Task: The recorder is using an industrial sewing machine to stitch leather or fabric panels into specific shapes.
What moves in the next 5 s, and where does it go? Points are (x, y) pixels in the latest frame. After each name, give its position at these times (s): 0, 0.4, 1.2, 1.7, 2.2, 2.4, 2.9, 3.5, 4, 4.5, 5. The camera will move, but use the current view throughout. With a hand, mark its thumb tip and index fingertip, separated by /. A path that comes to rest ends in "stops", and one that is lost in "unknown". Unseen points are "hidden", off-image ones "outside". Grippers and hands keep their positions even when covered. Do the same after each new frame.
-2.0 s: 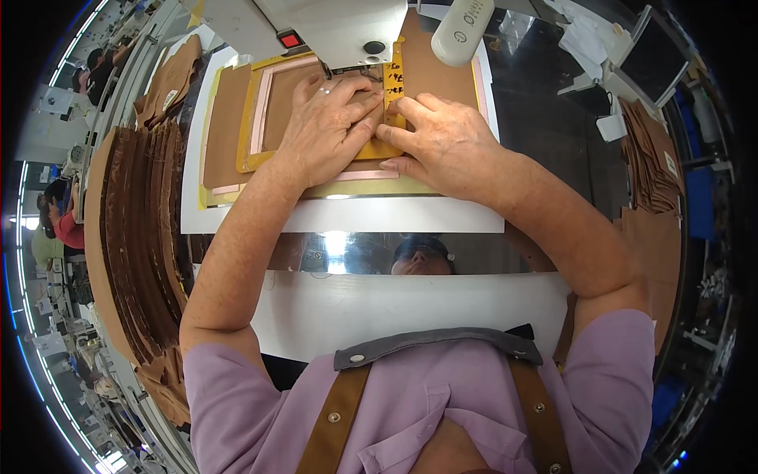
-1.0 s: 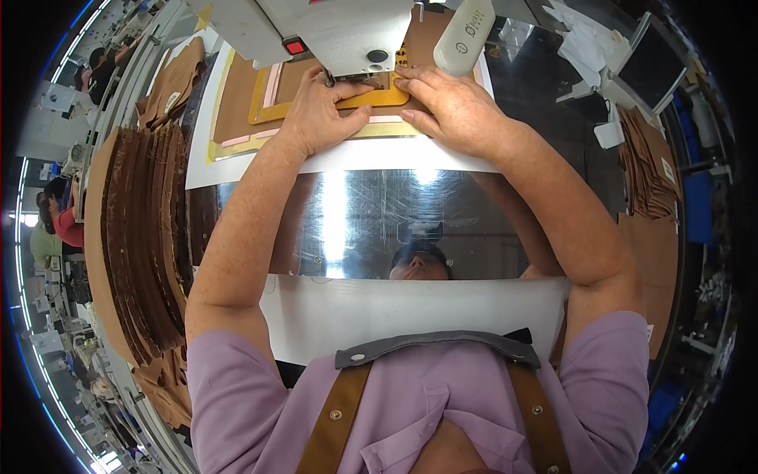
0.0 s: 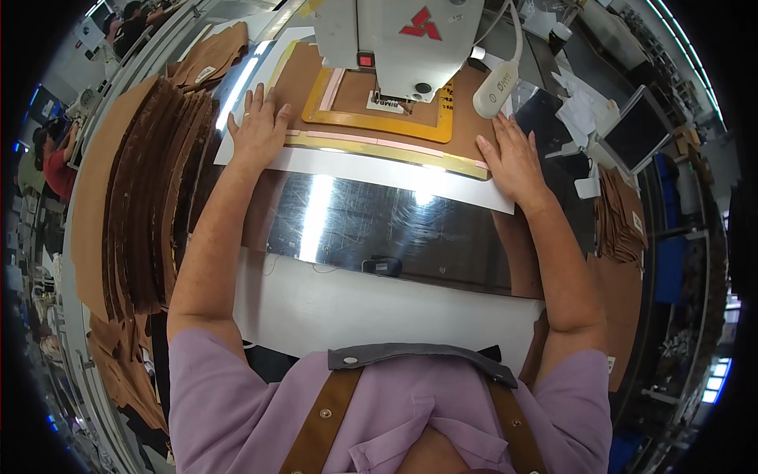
brown fabric panel with labeled pocket: (381, 101) (436, 109) (565, 282) (593, 318) stops
left hand: (286, 110)/(271, 90) (347, 125)/(337, 101) (489, 354)/(486, 338) (412, 299)/(414, 279) (359, 318)/(333, 247) (360, 311)/(339, 246) (355, 309)/(338, 252) (344, 324)/(330, 272) (334, 320)/(332, 274) (353, 317)/(355, 271) (348, 313)/(354, 270)
right hand: (481, 141)/(499, 119) (523, 149)/(537, 134) (664, 288)/(667, 275) (635, 365)/(642, 364) (457, 350)/(487, 307) (461, 352)/(490, 305) (461, 349)/(488, 309) (451, 359)/(460, 325) (539, 336)/(546, 308) (546, 311)/(555, 282) (541, 306)/(552, 277)

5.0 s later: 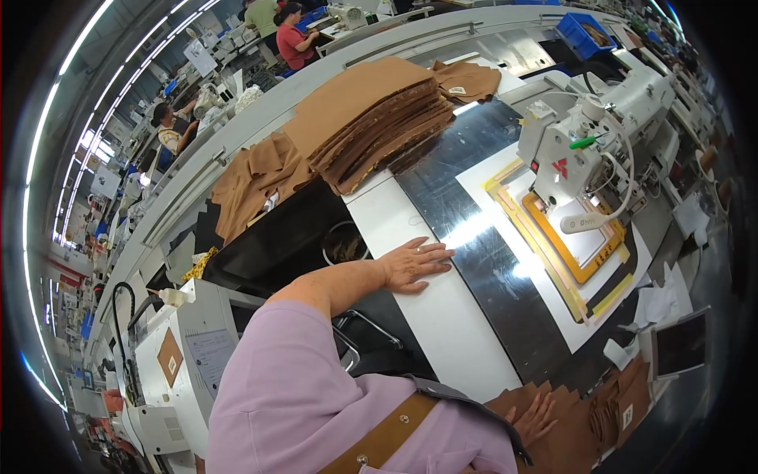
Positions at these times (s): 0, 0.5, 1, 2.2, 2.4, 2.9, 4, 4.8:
left hand: (424, 285)/(449, 267) (425, 283)/(449, 266) (424, 285)/(448, 264) (447, 257)/(470, 245) (459, 266)/(480, 256) (499, 269)/(508, 267) (520, 278)/(538, 239) (523, 272)/(537, 231)
right hand: (517, 407)/(542, 394) (517, 406)/(543, 392) (517, 412)/(542, 396) (594, 365)/(600, 363) (603, 360)/(607, 360) (600, 350)/(605, 347) (523, 273)/(550, 262) (541, 281)/(564, 277)

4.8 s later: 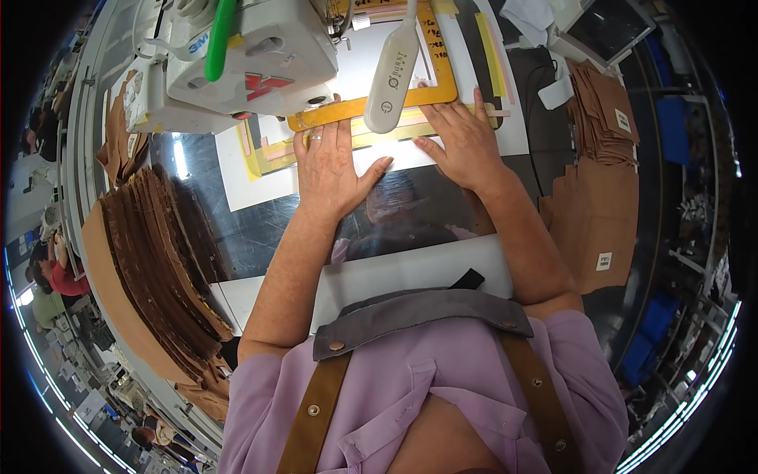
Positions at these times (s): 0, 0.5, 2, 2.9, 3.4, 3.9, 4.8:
plain brown fabric panel: (122, 296) (122, 296) (124, 288) (415, 208) (408, 243) (409, 218) (386, 98)
left hand: (389, 160)/(342, 111) (391, 155)/(343, 109) (115, 267)/(117, 264) (356, 163)/(323, 125) (382, 182)/(391, 153) (333, 184)/(331, 165) (253, 85)/(248, 80)
right hand: (414, 140)/(424, 101) (420, 138)/(435, 100) (454, 194)/(452, 171) (510, 151)/(511, 143) (483, 218)/(476, 206) (482, 142)/(497, 149) outside/(438, 4)

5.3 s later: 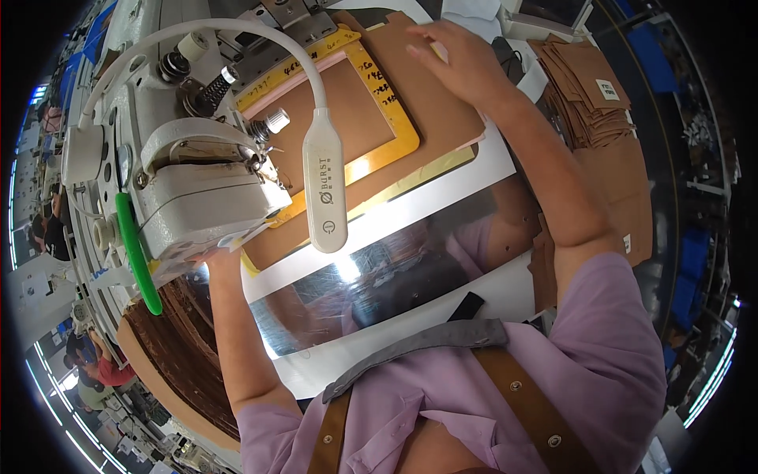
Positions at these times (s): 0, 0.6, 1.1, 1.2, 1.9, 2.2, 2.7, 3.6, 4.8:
plain brown fabric panel: (361, 130) (346, 119) (332, 122) (330, 121) (327, 113) (318, 106) (320, 112) stops
left hand: (235, 220)/(227, 214) (268, 232)/(244, 211) (295, 264)/(255, 244) (300, 264)/(253, 243) (301, 256)/(258, 233) unknown
right hand: (411, 50)/(411, 34) (436, 136)/(441, 93) (453, 162)/(449, 122) (455, 163)/(450, 123) (454, 155)/(450, 118) stops

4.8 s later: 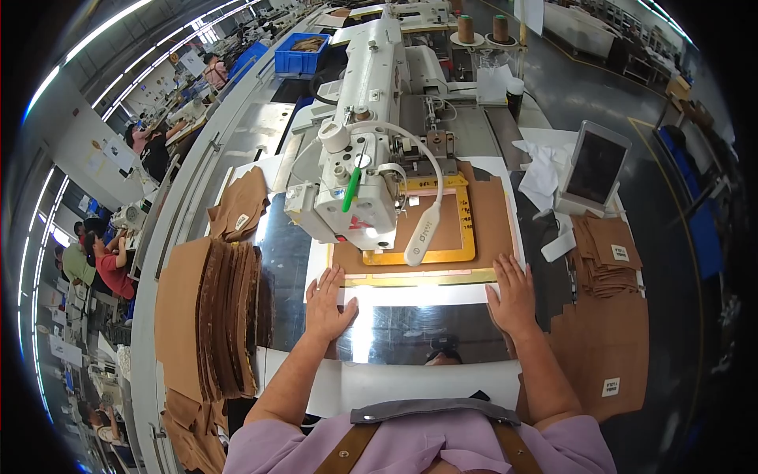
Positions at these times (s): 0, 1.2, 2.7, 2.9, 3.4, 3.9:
small brown pocket piece with white label: (610, 242) (610, 242) (610, 242) (610, 242) (610, 240) (538, 254)
left hand: (353, 301)/(340, 271) (351, 298)/(337, 268) (341, 296)/(331, 268) (340, 296)/(331, 269) (336, 295)/(326, 269) (344, 301)/(341, 280)

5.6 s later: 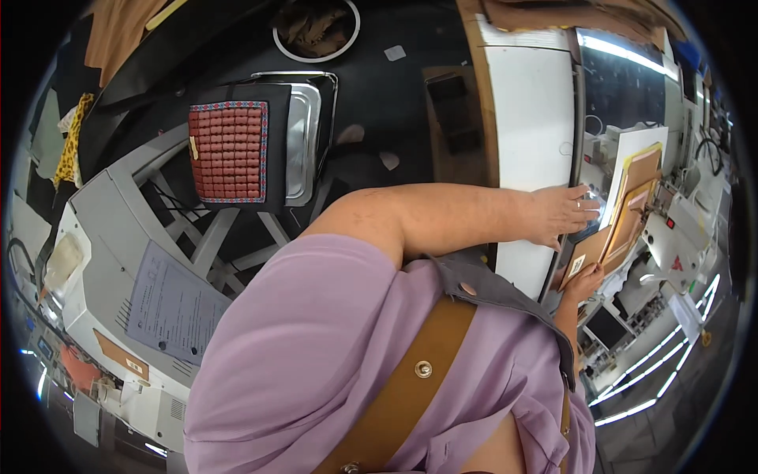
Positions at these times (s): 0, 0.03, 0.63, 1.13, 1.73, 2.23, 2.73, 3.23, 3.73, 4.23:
small brown pocket piece with white label: (585, 256) (586, 255) (590, 257) (589, 252) (591, 249) (589, 247) (587, 250) (574, 244) (580, 243) (591, 267)
left hand: (558, 249)/(583, 222) (558, 247)/(583, 220) (562, 232)/(580, 220) (561, 227)/(578, 218) (563, 227)/(578, 216) (558, 227)/(576, 216) (562, 224)/(577, 219) (547, 223)/(572, 211) (528, 210)/(569, 188) (591, 222)/(608, 217)
right hand: (593, 262)/(598, 264) (594, 262)/(599, 263) (598, 263)/(600, 265) (596, 261)/(598, 263) (596, 262)/(599, 262) (594, 262)/(596, 262) (593, 264)/(596, 264) (585, 256)/(589, 255) (580, 239)/(588, 244) (576, 243)/(580, 250)

